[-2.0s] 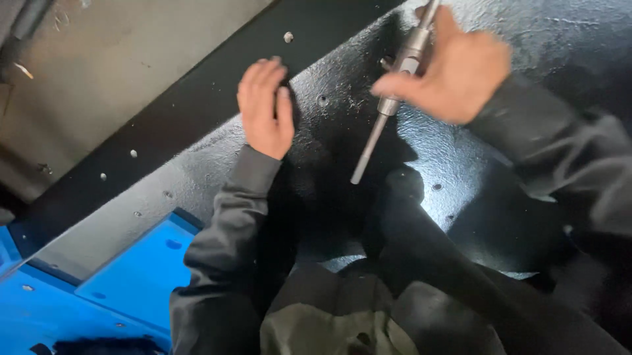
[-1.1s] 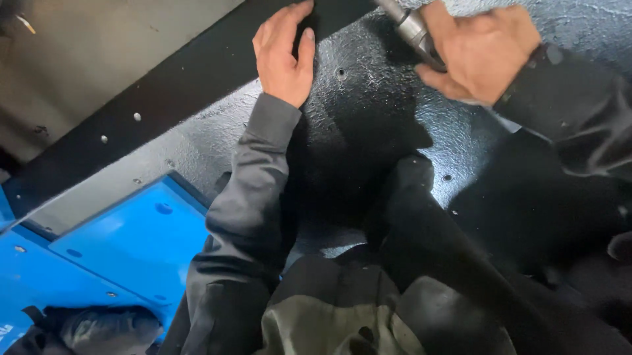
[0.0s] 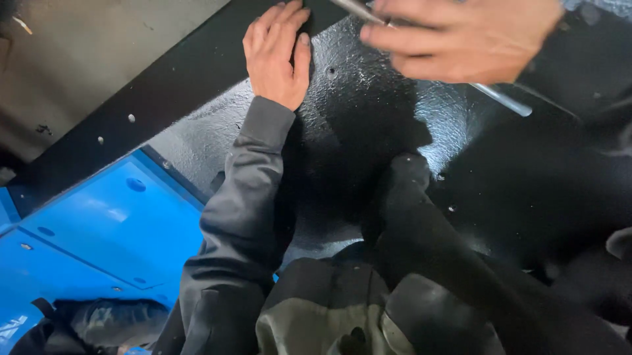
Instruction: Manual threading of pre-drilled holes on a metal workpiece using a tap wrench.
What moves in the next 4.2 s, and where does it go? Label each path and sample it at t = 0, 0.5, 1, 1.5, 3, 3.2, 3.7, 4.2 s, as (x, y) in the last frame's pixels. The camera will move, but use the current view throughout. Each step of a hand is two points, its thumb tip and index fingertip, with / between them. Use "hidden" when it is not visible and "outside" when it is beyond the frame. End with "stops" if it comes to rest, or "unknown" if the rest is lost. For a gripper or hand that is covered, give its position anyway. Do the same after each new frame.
steel tap wrench with tap: (415, 41) (419, 19) (415, 44) (524, 44) outside outside outside outside
left hand: (303, 38)/(304, 15) (304, 35)/(308, 11) (299, 34)/(299, 9) (366, 82)/(378, 57) (191, 33)/outside (220, 29)/(211, 5) outside outside
right hand: (441, 63)/(414, 50) (417, 71)/(415, 53) (408, 74)/(415, 14) (508, 67)/(506, 61) outside outside outside outside

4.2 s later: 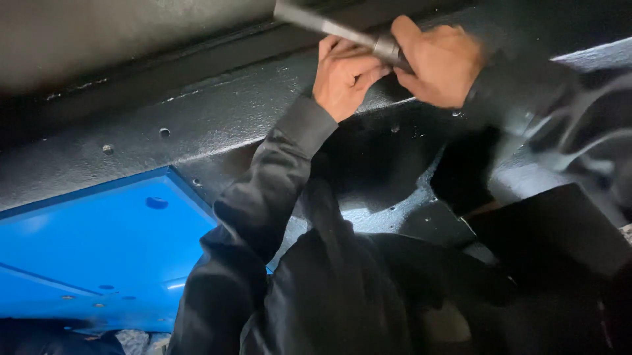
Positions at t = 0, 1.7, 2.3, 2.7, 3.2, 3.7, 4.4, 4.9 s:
steel tap wrench with tap: (410, 60) (396, 67) (404, 62) (405, 57) (414, 59) (409, 57) (396, 58) (419, 49)
left hand: (385, 70)/(385, 65) (391, 85)/(397, 71) (394, 74)/(395, 63) (392, 73)/(396, 60) (384, 70)/(394, 54) (390, 76)/(396, 55) (390, 72)/(395, 54) (354, 69)/(357, 47)
right hand: (400, 72)/(408, 39) (412, 88)/(365, 76) (414, 73)/(360, 23) (396, 159)/(430, 155) (480, 168)/(473, 152) (294, 115)/(290, 103) (300, 162)/(305, 150) (354, 155)/(359, 148)

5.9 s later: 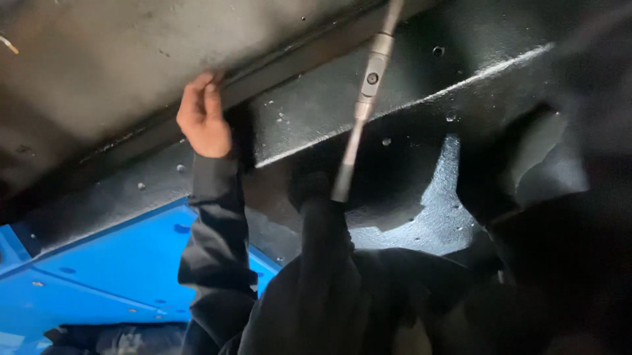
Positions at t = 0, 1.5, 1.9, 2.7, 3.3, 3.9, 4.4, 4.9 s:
steel tap wrench with tap: hidden (362, 76) (350, 78) (357, 78) (356, 76) (406, 82) (523, 56) (461, 33)
left hand: (209, 85)/(212, 74) (367, 96)/(381, 74) (347, 93)/(355, 79) (350, 86)/(352, 72) (357, 85)/(360, 68) (377, 104)/(380, 75) (386, 123)/(373, 117) (361, 125)/(351, 112)

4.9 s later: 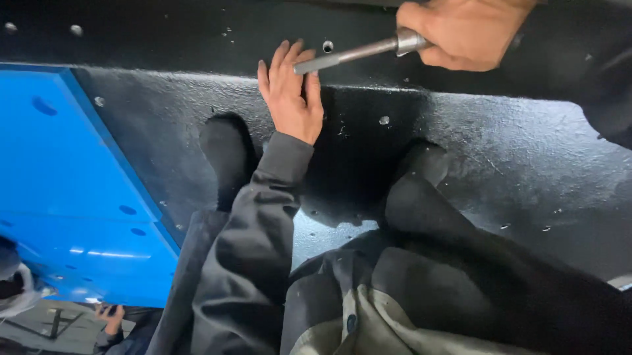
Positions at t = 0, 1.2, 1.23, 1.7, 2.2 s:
steel tap wrench with tap: (439, 33) (426, 41) (428, 40) (418, 45) (422, 35)
left hand: (316, 74)/(313, 56) (414, 54)/(416, 41) (412, 53)/(414, 42) (404, 52)/(412, 45) (415, 57)/(406, 46)

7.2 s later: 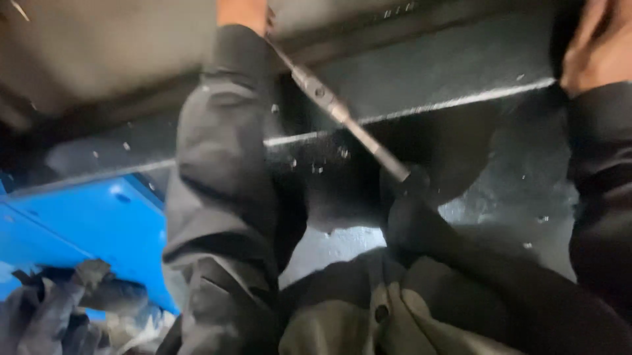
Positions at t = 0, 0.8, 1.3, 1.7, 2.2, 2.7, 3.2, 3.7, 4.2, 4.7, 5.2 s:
steel tap wrench with tap: (319, 93) (312, 80) (318, 89) (317, 89) (319, 88) (311, 87) (315, 94) (320, 100) (320, 91) (319, 82) (309, 84)
left hand: outside/(272, 13) (401, 166)/(405, 133) (259, 48)/(262, 27) (327, 106)/(310, 93) (281, 131)/(271, 124) (243, 52)/(218, 18) outside (259, 29)/outside (418, 138)/(396, 132) (262, 143)/(253, 125) (327, 101)/(329, 73)
right hand: (596, 34)/(591, 19) (290, 7)/(273, 3) (372, 145)/(399, 130) (320, 21)/outside (385, 42)/(408, 32) (362, 136)/(382, 137) (300, 163)/(299, 166) (346, 124)/(383, 148) (236, 38)/(230, 12) (379, 201)/(374, 185) (270, 154)/(271, 130)

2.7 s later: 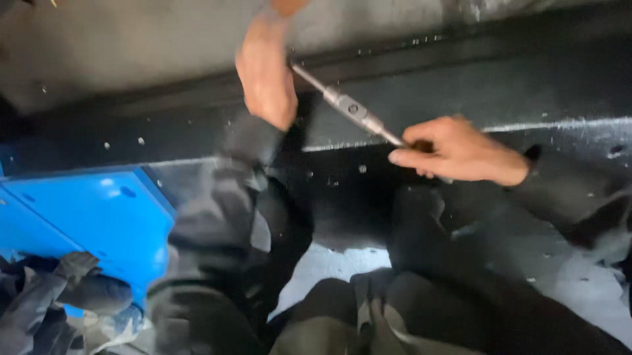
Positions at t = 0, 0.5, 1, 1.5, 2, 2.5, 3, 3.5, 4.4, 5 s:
steel tap wrench with tap: (353, 108) (355, 115) (358, 122) (358, 113) (358, 104) (353, 106) (327, 107) (352, 104) (356, 104) (342, 99)
left hand: (287, 68)/(270, 34) (423, 27)/(421, 24) (301, 47)/(309, 11) (442, 166)/(420, 158) (290, 156)/(284, 138) (359, 122)/(366, 96) (362, 116)/(364, 104) (360, 120)/(371, 107) (359, 116)/(362, 103) (336, 112)/(340, 104)
right hand: (396, 160)/(414, 163) (323, 179)/(320, 181) (383, 148)/(416, 174) (276, 52)/(275, 28) (407, 226)/(402, 209) (303, 169)/(306, 146) (296, 131)/(297, 117) (372, 114)/(395, 73) (367, 132)/(355, 99) (358, 104)/(364, 82)

